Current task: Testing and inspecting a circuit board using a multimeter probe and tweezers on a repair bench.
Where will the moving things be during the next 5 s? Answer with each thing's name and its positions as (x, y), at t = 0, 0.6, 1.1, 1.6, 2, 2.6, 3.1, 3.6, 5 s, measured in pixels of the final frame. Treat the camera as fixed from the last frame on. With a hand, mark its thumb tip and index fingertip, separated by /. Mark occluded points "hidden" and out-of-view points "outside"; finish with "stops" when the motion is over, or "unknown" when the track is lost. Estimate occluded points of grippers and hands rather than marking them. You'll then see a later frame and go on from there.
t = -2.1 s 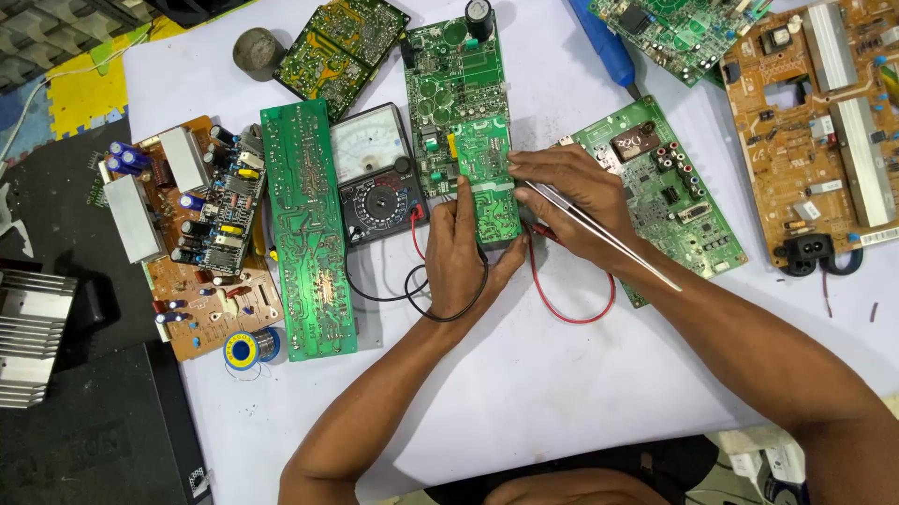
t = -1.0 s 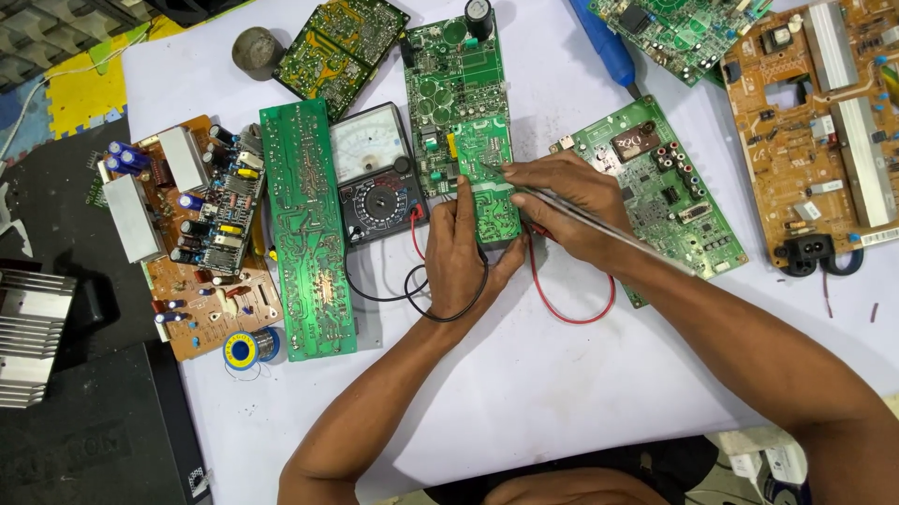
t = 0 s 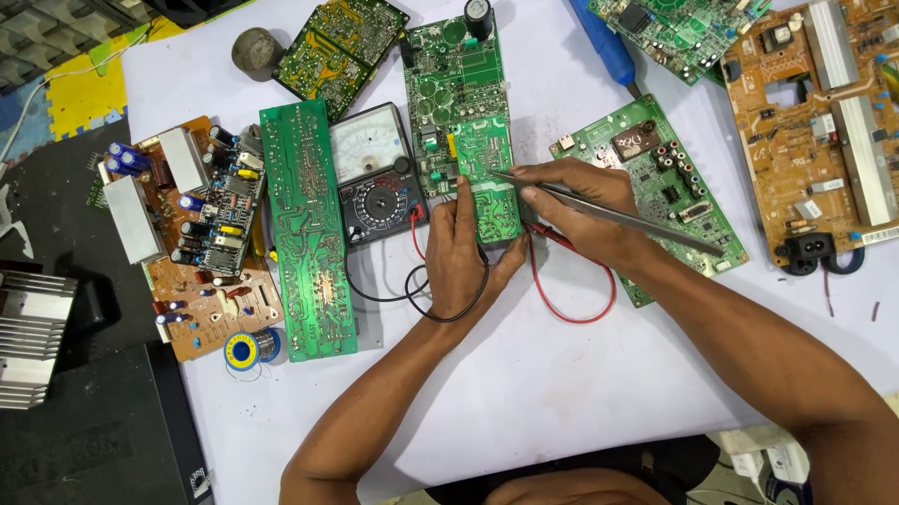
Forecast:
long metal tweezers: (607, 213) (585, 224) (603, 212) (599, 208) (591, 214) (582, 225) (575, 216) (574, 234) (574, 209)
right hand: (525, 188)/(520, 177) (511, 193)/(507, 175) (524, 193)/(516, 180) (523, 189)/(516, 176) (514, 198)/(504, 180) (509, 204)/(499, 185) (513, 194)/(503, 170) (503, 206)/(492, 187) (509, 197)/(500, 173)

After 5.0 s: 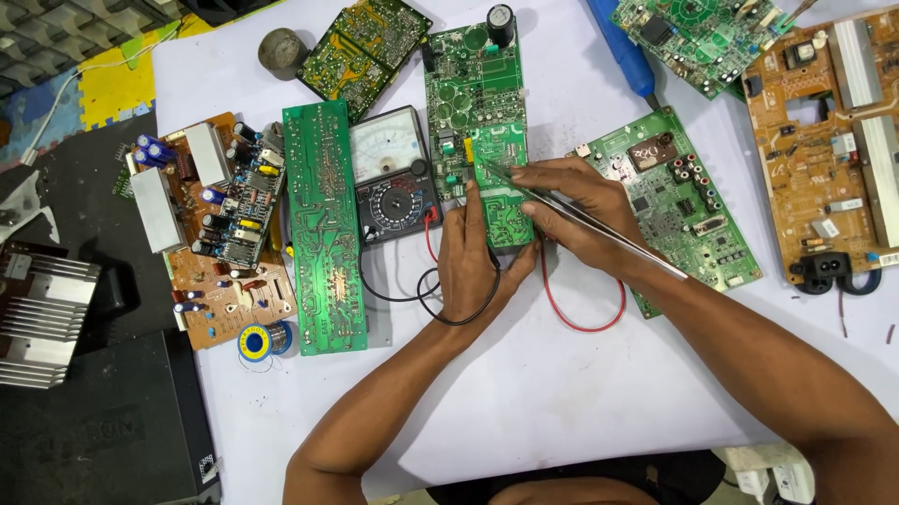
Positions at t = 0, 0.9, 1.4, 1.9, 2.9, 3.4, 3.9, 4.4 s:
small green circuit board with white stripe: (503, 187) (507, 185) (510, 174) (511, 181) (513, 209) (511, 201) (508, 198) (501, 198)
long metal tweezers: (587, 220) (610, 201) (637, 187) (609, 207) (611, 234) (607, 228) (604, 234) (593, 249)
left hand: (531, 242)/(472, 183) (535, 243)/(480, 180) (499, 240)/(478, 186) (504, 233)/(481, 187) (500, 227)/(495, 220) (500, 216)/(493, 208) (496, 216)/(486, 207) (485, 211)/(481, 203)
right hand: (522, 205)/(515, 182) (543, 191)/(532, 172) (561, 180)/(549, 164) (549, 188)/(545, 174) (546, 209)/(538, 196) (546, 203)/(541, 185) (541, 204)/(534, 192) (531, 217)/(528, 204)

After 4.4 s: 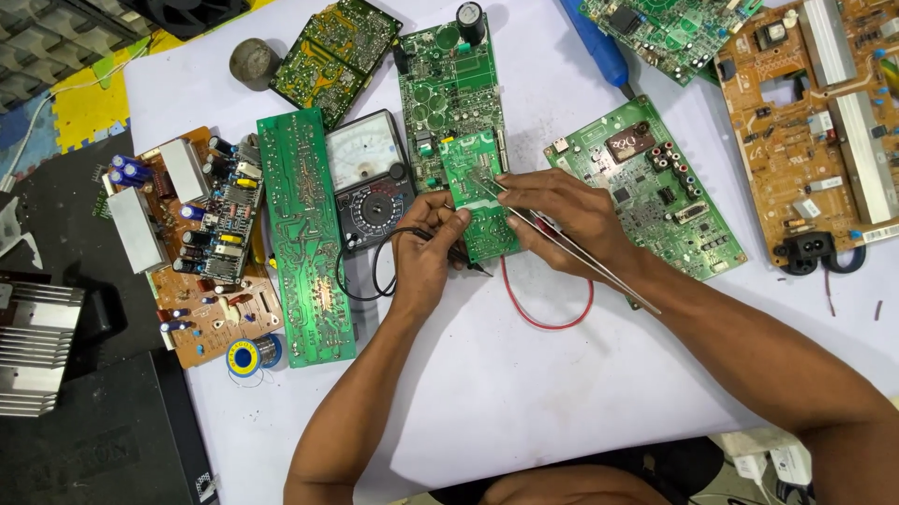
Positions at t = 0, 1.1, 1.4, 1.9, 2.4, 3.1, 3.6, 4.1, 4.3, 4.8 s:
long metal tweezers: (572, 245) (603, 208) (610, 204) (620, 196) (608, 204) (593, 209) (591, 201) (603, 202) stops
right hand: (508, 217)/(504, 204) (528, 196)/(522, 182) (540, 188)/(534, 172) (540, 189)/(534, 182) (531, 198)/(522, 184) (519, 204)/(511, 190) (520, 192)/(514, 176) (529, 195)/(521, 182) (526, 197)/(518, 186) (530, 190)/(520, 176)

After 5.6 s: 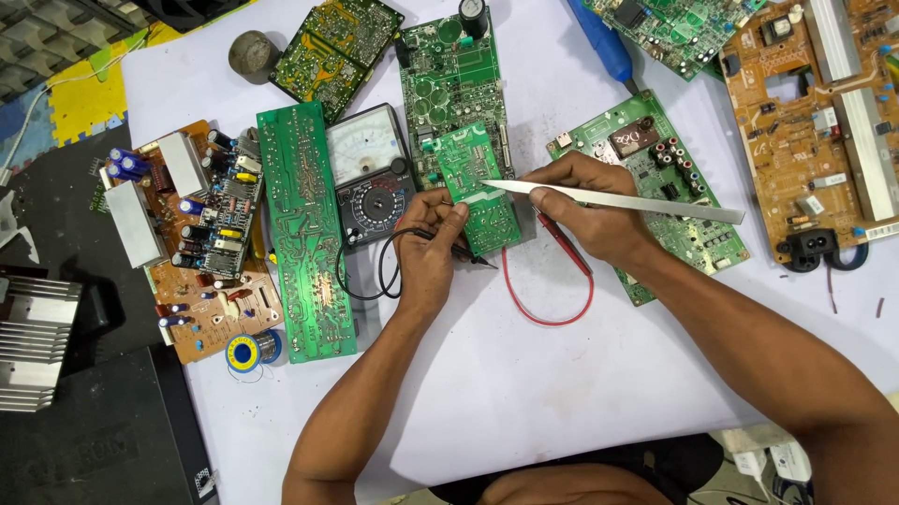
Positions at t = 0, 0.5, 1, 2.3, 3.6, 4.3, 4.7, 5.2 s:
small green circuit board with white stripe: (478, 188) (478, 188) (477, 189) (476, 189) (477, 189) (497, 209) stops
long metal tweezers: (612, 199) (598, 210) (601, 204) (594, 204) (610, 199) (600, 199) (571, 247) (595, 242)
black multimeter probe: (454, 247) (454, 247) (453, 247) (453, 248) (454, 248) (458, 264) (420, 213) (429, 220)
left hand: (461, 204)/(458, 198) (461, 205)/(459, 197) (461, 205)/(458, 197) (461, 204)/(458, 196) (462, 206)/(459, 198) (492, 227)/(483, 227) (399, 187)/(411, 166) (462, 207)/(455, 193)
right hand: (535, 191)/(528, 179) (523, 195)/(517, 176) (523, 195)/(516, 185) (523, 190)/(519, 175) (525, 193)/(522, 183) (533, 170)/(527, 150) (516, 211)/(502, 188) (520, 214)/(508, 200)

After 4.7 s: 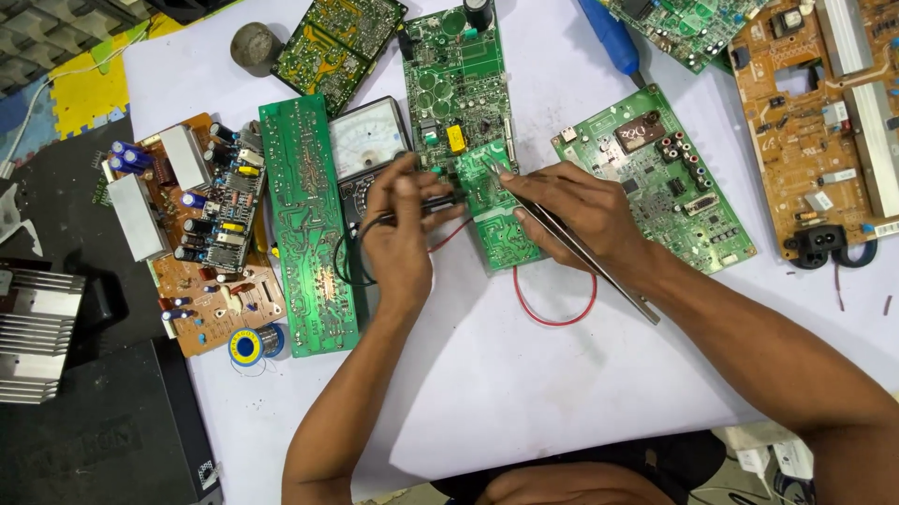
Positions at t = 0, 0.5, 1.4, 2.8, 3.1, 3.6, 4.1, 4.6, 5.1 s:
long metal tweezers: (575, 243) (599, 237) (623, 232) (628, 223) (614, 211) (625, 210) (596, 221) (617, 212) (622, 197)
black multimeter probe: (421, 208) (431, 215) (435, 225) (434, 224) (441, 226) (435, 226) (433, 228) (440, 234) (443, 236)
left hand: (400, 181)/(412, 160) (463, 201)/(456, 188) (468, 209)/(466, 200) (467, 205)/(467, 196) (475, 211)/(474, 199) (473, 211)/(474, 202) (463, 207)/(464, 201) (472, 214)/(470, 209) (472, 211)/(468, 202)
right hand: (518, 206)/(505, 182) (523, 208)/(510, 195) (540, 204)/(533, 202) (545, 199)/(540, 196) (538, 191)/(530, 183) (540, 198)/(537, 193) (522, 205)/(521, 189) (535, 202)/(532, 192) (542, 185)/(538, 175)

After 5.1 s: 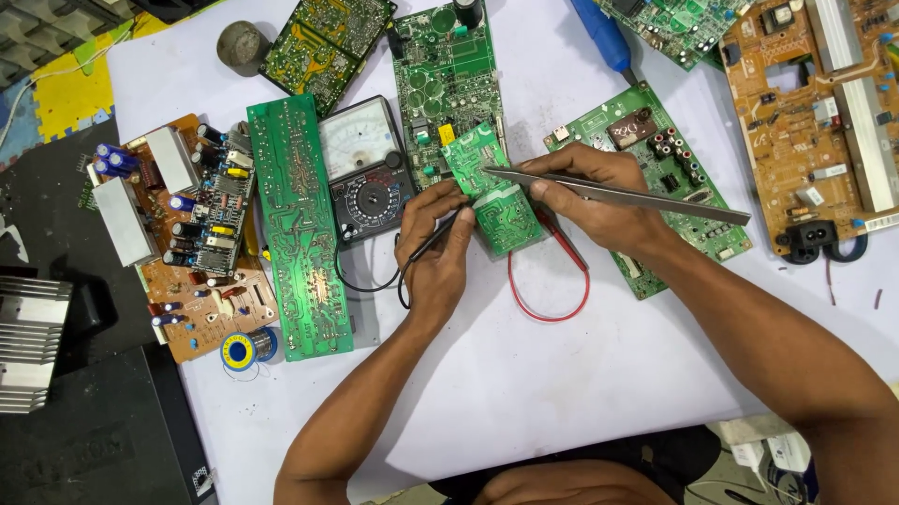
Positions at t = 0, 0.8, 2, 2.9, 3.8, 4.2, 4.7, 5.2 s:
small green circuit board with white stripe: (492, 191) (488, 201) (485, 208) (486, 211) (485, 210) (480, 204) (469, 207) (467, 208)
long metal tweezers: (615, 195) (621, 202) (614, 216) (607, 212) (580, 219) (594, 230) (602, 228) (593, 231)
black multimeter probe: (437, 234) (423, 223) (423, 231) (434, 225) (436, 232) (449, 253) (427, 244) (413, 233)
left hand: (466, 209)/(462, 201) (452, 201)/(451, 194) (451, 205)/(452, 201) (467, 205)/(462, 192) (462, 210)/(460, 200) (473, 226)/(468, 216) (451, 214)/(451, 212) (439, 205)/(439, 199)
right hand: (536, 183)/(532, 173) (540, 187)/(534, 179) (533, 199)/(532, 191) (529, 203)/(526, 196) (518, 211)/(505, 190) (517, 214)/(506, 199) (523, 210)/(517, 199) (510, 215)/(504, 198)

